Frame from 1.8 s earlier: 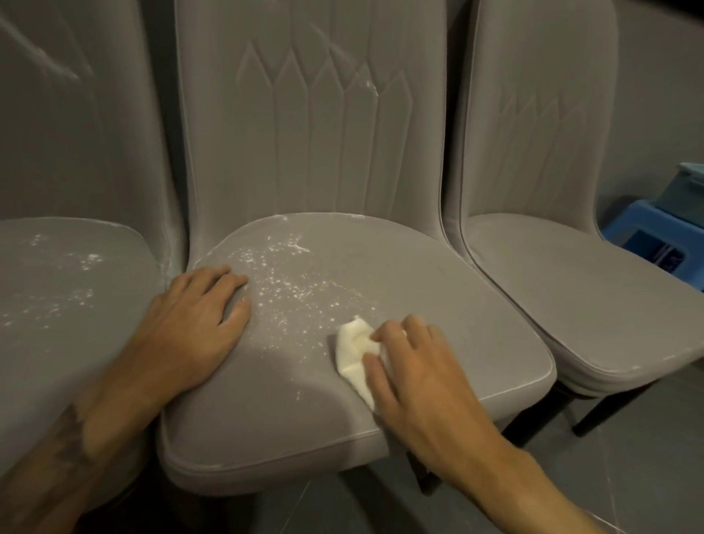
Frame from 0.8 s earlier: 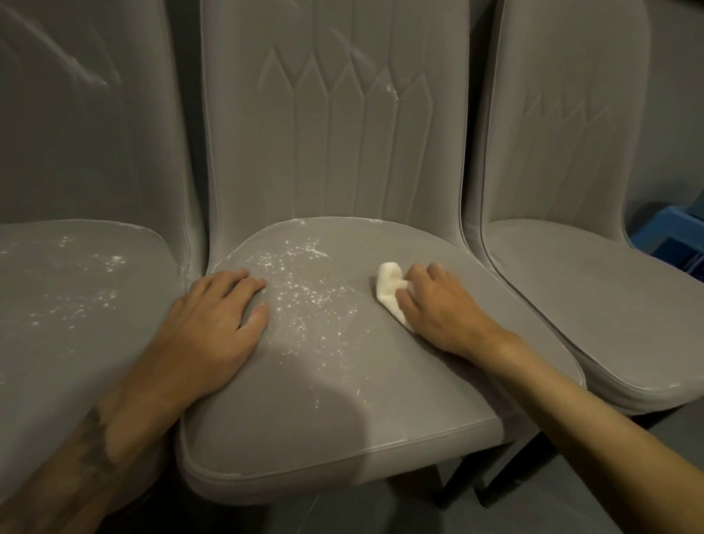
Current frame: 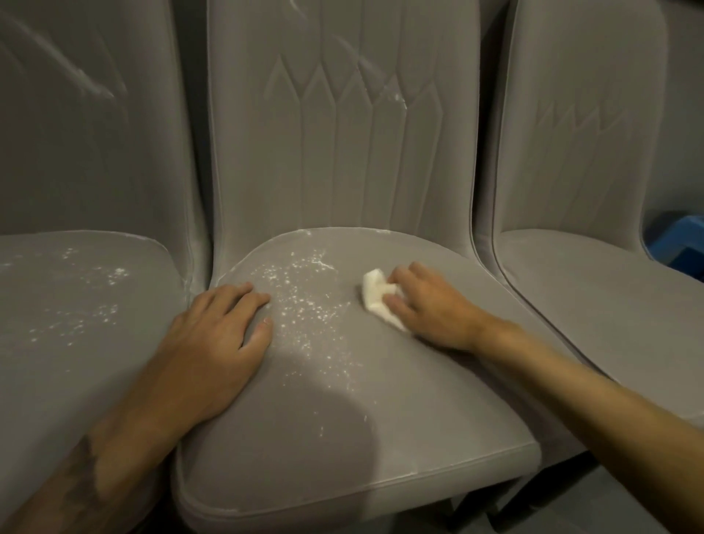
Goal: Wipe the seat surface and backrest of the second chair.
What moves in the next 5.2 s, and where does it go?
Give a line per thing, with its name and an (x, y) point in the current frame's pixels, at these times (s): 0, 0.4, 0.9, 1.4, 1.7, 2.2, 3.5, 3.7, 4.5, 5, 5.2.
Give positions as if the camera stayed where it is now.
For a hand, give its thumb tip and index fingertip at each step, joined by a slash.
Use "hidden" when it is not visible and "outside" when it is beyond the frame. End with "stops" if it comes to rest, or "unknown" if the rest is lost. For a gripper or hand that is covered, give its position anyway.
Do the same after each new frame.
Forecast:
white wiping cloth: (380, 295) (355, 300) (361, 275) (339, 254) (308, 276) (333, 248) (254, 253) (239, 292) (254, 316) (266, 282) (223, 341)
left hand: (264, 323)/(269, 301) (261, 329)/(255, 311) (258, 329)/(250, 314) (262, 322)/(265, 303) (261, 314)/(270, 290) (264, 313)/(274, 291) (202, 319)/(203, 310) (195, 323)/(200, 321) (189, 325)/(197, 320) (185, 330)/(189, 331) (195, 335)/(191, 322)
right hand: (388, 294)/(390, 283) (362, 297)/(364, 286) (368, 274)/(372, 266) (345, 252)/(352, 247) (315, 273)/(320, 266) (340, 247)/(346, 242) (259, 252)/(268, 246) (243, 286)/(247, 281) (257, 309)/(263, 305) (271, 278)/(280, 270) (227, 335)/(236, 325)

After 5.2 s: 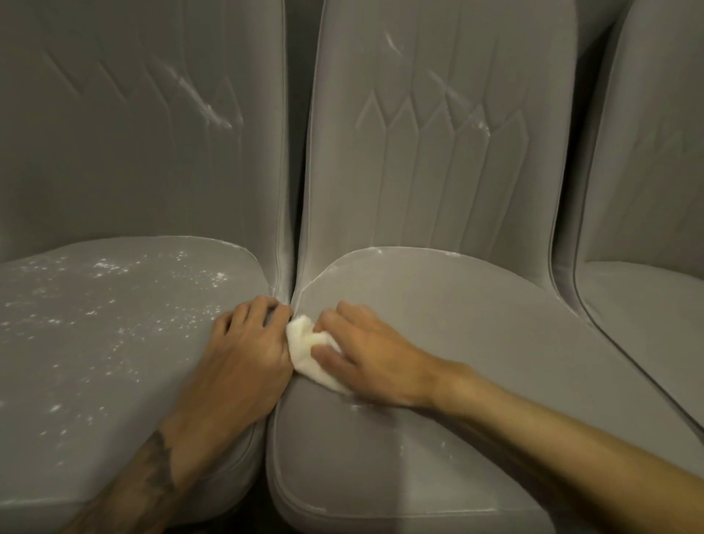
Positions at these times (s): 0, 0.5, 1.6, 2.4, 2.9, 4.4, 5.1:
white wiping cloth: (310, 349) (344, 375) (369, 414) (326, 300) (288, 321) (270, 435) (290, 517)
left hand: (283, 340)/(279, 327) (276, 336)/(274, 334) (285, 337)/(283, 331) (273, 330)/(281, 316) (255, 337)/(265, 323) (261, 333)/(270, 304) (255, 330)/(269, 310)
right hand: (315, 345)/(321, 335) (350, 367)/(350, 351) (378, 423)/(376, 406) (333, 301)/(341, 288) (294, 314)/(301, 306) (272, 426)/(288, 419) (288, 498)/(301, 490)

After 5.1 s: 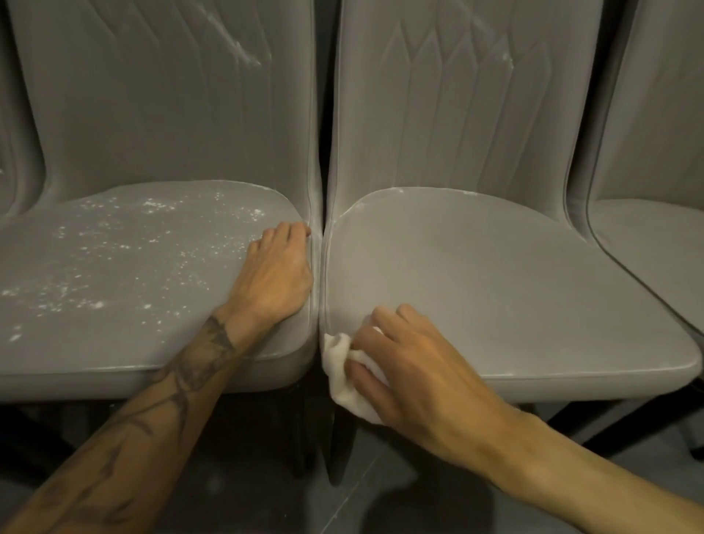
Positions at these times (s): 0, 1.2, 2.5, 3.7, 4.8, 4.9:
white wiping cloth: (350, 375) (420, 368) (658, 360) (431, 308) (491, 195) (483, 194)
left hand: (298, 252)/(308, 237) (310, 253)/(311, 235) (347, 257)/(325, 249) (340, 261)/(336, 245) (354, 226)/(347, 229) (352, 228)/(345, 228)
right hand: (349, 359)/(355, 361) (423, 350)/(440, 361) (658, 343)/(657, 358) (446, 290)/(456, 304) (502, 194)/(507, 195) (493, 190)/(496, 191)

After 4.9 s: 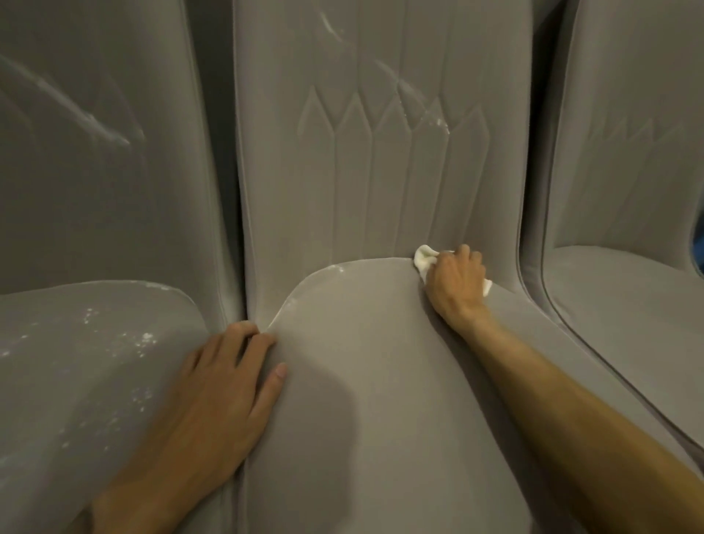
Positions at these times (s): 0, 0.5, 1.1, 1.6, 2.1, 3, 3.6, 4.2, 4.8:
white wiping cloth: (433, 264) (407, 259) (360, 260) (360, 259) (312, 279) (240, 360) (222, 404) (253, 351) (340, 265)
left hand: (278, 367)/(272, 353) (272, 370)/(264, 357) (279, 369)/(274, 354) (283, 361)/(279, 345) (267, 387)/(270, 349) (211, 380)/(219, 362) (200, 372)/(215, 364) (220, 350)/(228, 339) (271, 328)/(252, 302)
right hand: (443, 262)/(446, 260) (405, 258)/(413, 263) (366, 268)/(372, 262) (368, 263)/(372, 259) (318, 284)/(319, 287) (260, 359)/(258, 355) (233, 409)/(235, 406) (270, 346)/(274, 339) (341, 271)/(347, 259)

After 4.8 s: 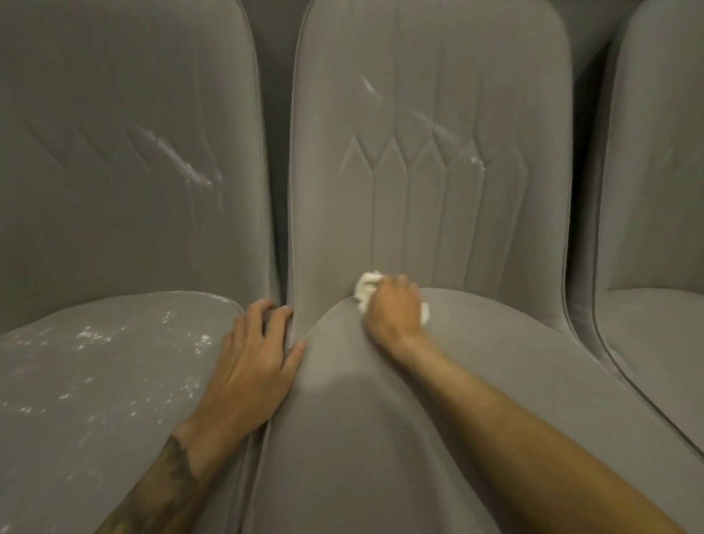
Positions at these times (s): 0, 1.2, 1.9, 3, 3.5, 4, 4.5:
white wiping cloth: (374, 291) (488, 122) (502, 36) (507, 20) (501, 68) (483, 157) (463, 239)
left hand: (301, 340)/(290, 316) (323, 170)/(293, 130) (322, 162)/(296, 116) stops
right hand: (374, 296)/(382, 285) (495, 141)/(503, 127) (498, 56)/(511, 40) (505, 35)/(516, 16) (500, 79)/(511, 65) (479, 180)/(485, 160) (473, 251)/(458, 238)

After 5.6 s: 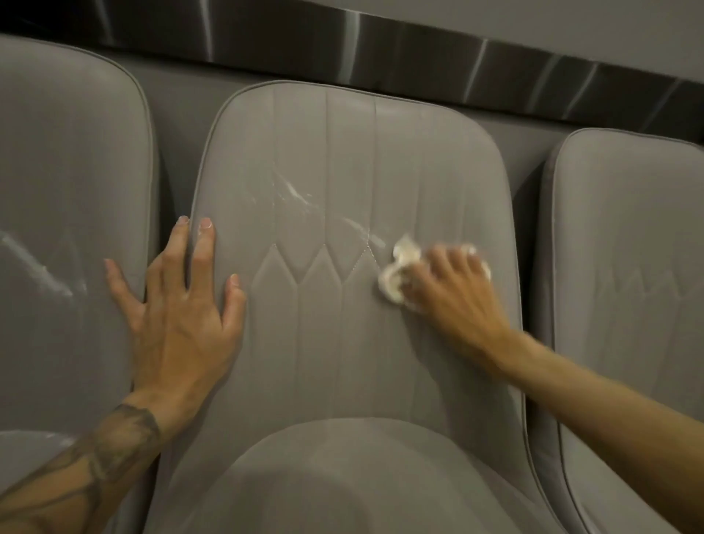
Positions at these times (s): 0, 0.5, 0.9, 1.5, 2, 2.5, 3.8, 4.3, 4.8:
white wiping cloth: (408, 273) (416, 125) (402, 117) (356, 240) (344, 292) (340, 376) (321, 203) (335, 146) (324, 264)
right hand: (413, 285)/(417, 269) (410, 126)/(427, 113) (395, 119)/(414, 103) (353, 250)/(365, 242) (341, 302)/(352, 298) (333, 386)/(346, 381) (317, 207)/(332, 202) (328, 151)/(345, 139) (321, 270)/(334, 271)

